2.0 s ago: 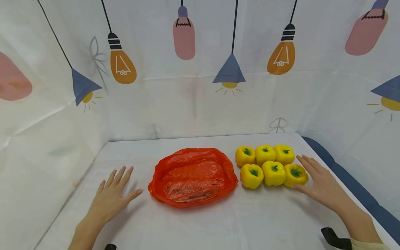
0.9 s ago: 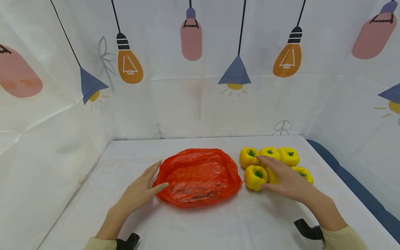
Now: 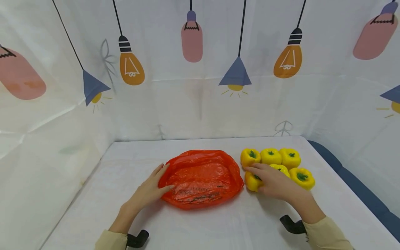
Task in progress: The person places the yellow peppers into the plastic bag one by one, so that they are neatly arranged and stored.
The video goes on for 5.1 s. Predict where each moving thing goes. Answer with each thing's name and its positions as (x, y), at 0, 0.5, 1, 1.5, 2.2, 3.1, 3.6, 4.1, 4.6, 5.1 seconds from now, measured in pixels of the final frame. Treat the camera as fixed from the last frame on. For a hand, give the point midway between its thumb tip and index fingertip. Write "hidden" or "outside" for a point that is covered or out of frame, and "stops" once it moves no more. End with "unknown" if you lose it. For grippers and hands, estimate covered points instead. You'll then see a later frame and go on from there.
yellow bell pepper: (253, 181) (250, 179) (244, 168) (218, 168) (189, 170) (185, 171) stops
yellow bell pepper: (280, 172) (280, 172) (280, 172) (280, 172) (280, 172) (280, 172) (280, 172) (280, 172) (279, 176) (256, 177)
right hand: (253, 181) (250, 179) (245, 168) (216, 169) (188, 171) (190, 170) (225, 170) (259, 167) (274, 171) (269, 178)

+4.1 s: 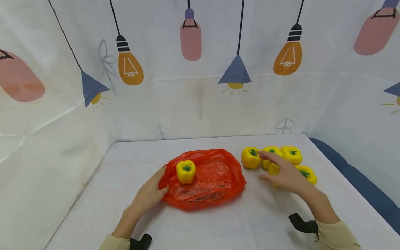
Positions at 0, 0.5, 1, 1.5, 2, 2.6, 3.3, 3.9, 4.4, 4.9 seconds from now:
yellow bell pepper: (276, 174) (281, 175) (257, 176) (259, 179) (251, 167) (223, 166) (206, 170) stops
right hand: (260, 166) (276, 170) (270, 177) (258, 178) (252, 167) (226, 166) (210, 169) (218, 168) (257, 168) (301, 178)

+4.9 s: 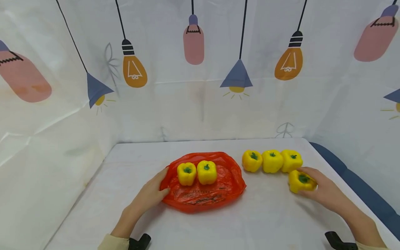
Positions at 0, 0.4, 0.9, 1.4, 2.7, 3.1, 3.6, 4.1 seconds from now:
yellow bell pepper: (302, 181) (267, 173) (222, 174) stops
yellow bell pepper: (252, 160) (252, 160) (252, 160) (247, 161) (190, 189) stops
yellow bell pepper: (272, 161) (272, 161) (272, 161) (272, 161) hidden (246, 161) (208, 188) (211, 187)
right hand: (300, 182) (265, 172) (219, 173) (248, 161) unknown

